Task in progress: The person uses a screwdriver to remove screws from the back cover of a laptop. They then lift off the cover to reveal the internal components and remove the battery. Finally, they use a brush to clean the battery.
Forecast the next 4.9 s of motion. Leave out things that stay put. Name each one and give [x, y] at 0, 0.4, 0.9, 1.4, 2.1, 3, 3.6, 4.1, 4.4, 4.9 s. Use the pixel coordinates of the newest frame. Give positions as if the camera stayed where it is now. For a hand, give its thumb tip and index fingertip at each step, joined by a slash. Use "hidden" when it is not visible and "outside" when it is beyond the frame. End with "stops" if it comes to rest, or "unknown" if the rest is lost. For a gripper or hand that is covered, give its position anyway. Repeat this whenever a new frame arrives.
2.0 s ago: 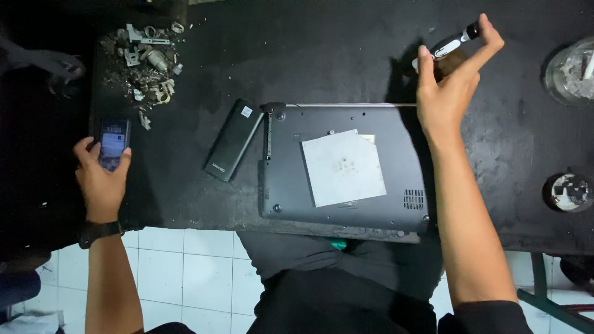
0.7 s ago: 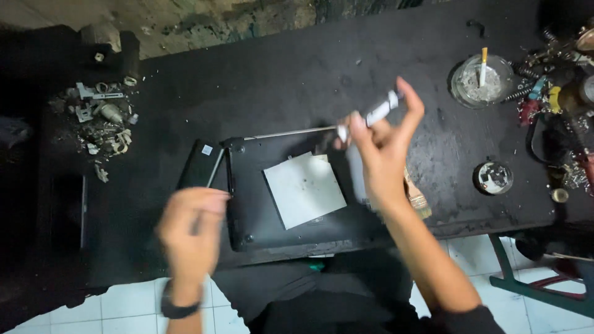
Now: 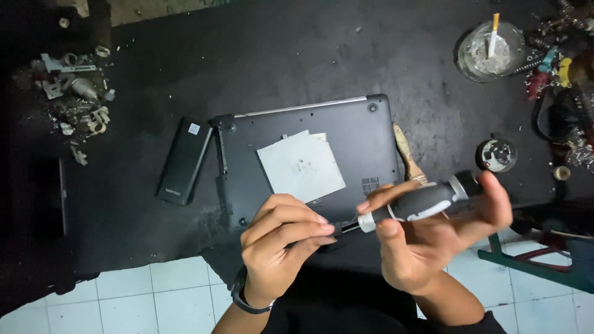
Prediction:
black and white screwdriver: [420, 203] [430, 268] [424, 257] [392, 149] [331, 118] [317, 126] [320, 120] [321, 125] [317, 126] [322, 119]
left hand: [335, 233]/[329, 226] [327, 241]/[324, 233] [326, 240]/[323, 235] [308, 192]/[302, 158] [313, 170]/[301, 137] stops
right hand: [390, 212]/[474, 181] [379, 271]/[376, 241] [375, 266]/[405, 238] [367, 148]/[430, 135] [319, 125]/[351, 92] [309, 135]/[314, 114] [313, 128]/[329, 98] [311, 133]/[327, 108] [310, 134]/[322, 117] [310, 126]/[326, 98]

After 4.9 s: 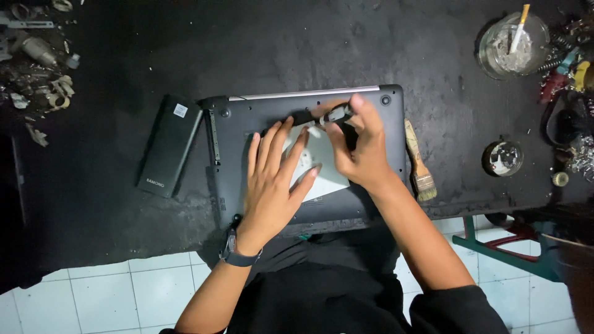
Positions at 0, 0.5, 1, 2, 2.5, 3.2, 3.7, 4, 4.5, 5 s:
black and white screwdriver: [337, 113] [329, 116] [331, 115] [436, 26] [393, 13] [387, 12] [354, 121] [351, 125] [350, 130] [343, 152]
left hand: [319, 168]/[309, 131] [319, 168]/[308, 133] [318, 167]/[308, 130] [312, 175]/[302, 133] [314, 179]/[317, 151] [300, 165]/[299, 157] [301, 171]/[294, 149] [309, 168]/[303, 163] [302, 164]/[300, 164] [297, 162]/[297, 167]
right hand: [320, 119]/[346, 90] [313, 123]/[334, 98] [318, 122]/[337, 95] [407, 24]/[496, 3] [368, 23]/outside [361, 24]/outside [334, 130]/[377, 92] [333, 137]/[382, 97] [330, 140]/[385, 99] [327, 144]/[389, 108]

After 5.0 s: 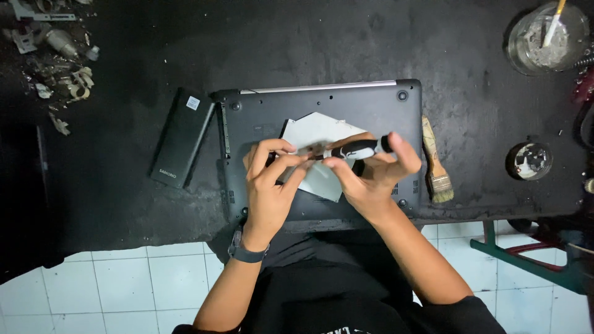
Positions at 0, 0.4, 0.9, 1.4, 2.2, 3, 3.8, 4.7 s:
black and white screwdriver: [353, 149] [372, 137] [413, 177] [391, 187] [373, 188] [372, 192] [379, 184] [373, 194]
left hand: [306, 158]/[306, 164] [313, 161]/[306, 156] [336, 186]/[326, 156] [339, 184]/[340, 159] stops
right hand: [338, 141]/[403, 106] [346, 147]/[413, 118] [386, 175]/[468, 168] [373, 186]/[422, 181] [354, 192]/[383, 185] [355, 191]/[372, 187] [364, 189]/[393, 174] [358, 195]/[374, 191]

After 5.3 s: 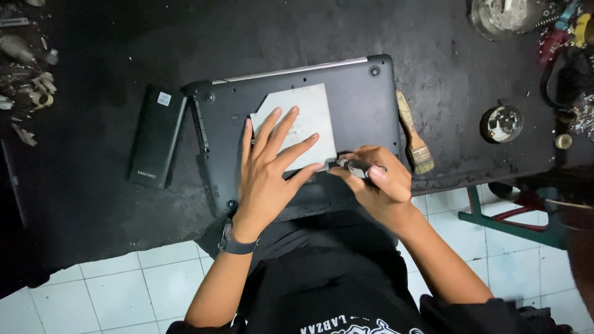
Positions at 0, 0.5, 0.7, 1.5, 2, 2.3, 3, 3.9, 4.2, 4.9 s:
black and white screwdriver: [356, 167] [358, 155] [358, 162] [398, 152] [379, 257] [380, 247] [376, 246] [435, 34] [425, 35] [417, 44]
silver optical drive: [294, 128] [294, 127] [293, 127] [293, 128] [295, 131] [279, 128] [302, 14] stops
left hand: [323, 164]/[319, 138] [324, 164]/[320, 138] [323, 164]/[320, 138] [324, 165]/[319, 138] [325, 169]/[278, 107] [313, 174]/[243, 110] [329, 54]/outside [268, 132]/[230, 95] stops
right hand: [339, 170]/[366, 157] [338, 165]/[372, 143] [335, 174]/[373, 156] [376, 164]/[431, 128] [370, 258]/[351, 238] [371, 243]/[358, 223] [370, 245]/[358, 217] [413, 42]/[471, 9] [404, 47]/[451, 15] [397, 52]/[448, 18]

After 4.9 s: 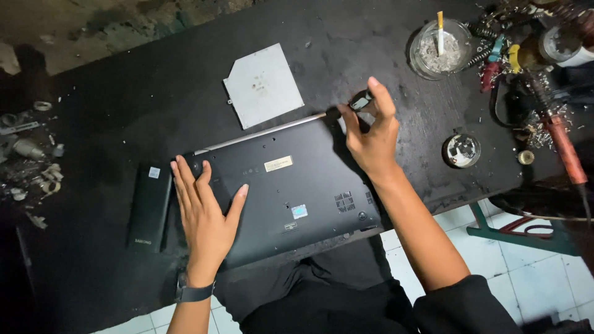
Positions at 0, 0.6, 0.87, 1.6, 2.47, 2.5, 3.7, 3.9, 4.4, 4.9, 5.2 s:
black and white screwdriver: [359, 101] [366, 95] [366, 98] [359, 100] [356, 100] [355, 102] [268, 130] [264, 134] [266, 131] [203, 142] [198, 155]
left hand: [244, 190]/[205, 164] [244, 192]/[205, 168] [242, 193]/[206, 168] [242, 191]/[225, 166] [240, 192]/[225, 166] [240, 192]/[225, 166] [237, 192]/[223, 172] [237, 191]/[223, 171] [239, 198]/[211, 167] [238, 199]/[202, 172] [238, 199]/[174, 171]
right hand: [346, 107]/[376, 81] [346, 102]/[388, 70] [341, 106]/[381, 77] [338, 106]/[376, 77] [340, 108]/[366, 76] [341, 108]/[364, 77] [268, 139]/[259, 115] [262, 138]/[252, 115] [264, 138]/[264, 113] [207, 152]/[193, 121] [202, 164]/[177, 141]

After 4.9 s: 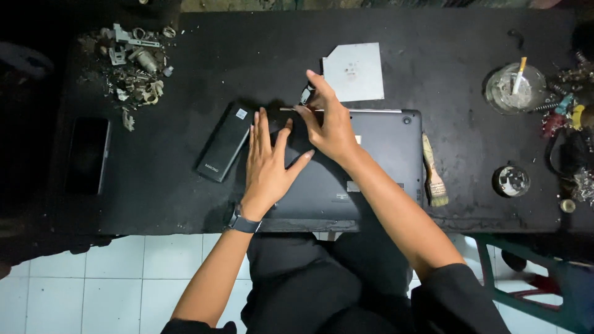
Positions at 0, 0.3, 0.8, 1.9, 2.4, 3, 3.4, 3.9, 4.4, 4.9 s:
black and white screwdriver: [306, 95] [296, 105] [297, 102] [300, 105] [277, 89] [269, 94] [269, 93] [268, 93] [265, 132] [259, 156]
left hand: [312, 154]/[292, 122] [311, 155]/[273, 111] [290, 165]/[266, 110] [272, 184]/[264, 110] stops
right hand: [301, 106]/[311, 72] [291, 116]/[289, 85] [293, 115]/[291, 82] [300, 112]/[294, 89] [277, 102]/[283, 67] [264, 110]/[265, 72] [264, 111]/[266, 68] [269, 110]/[264, 73] [262, 151]/[262, 109] [260, 164]/[247, 149]

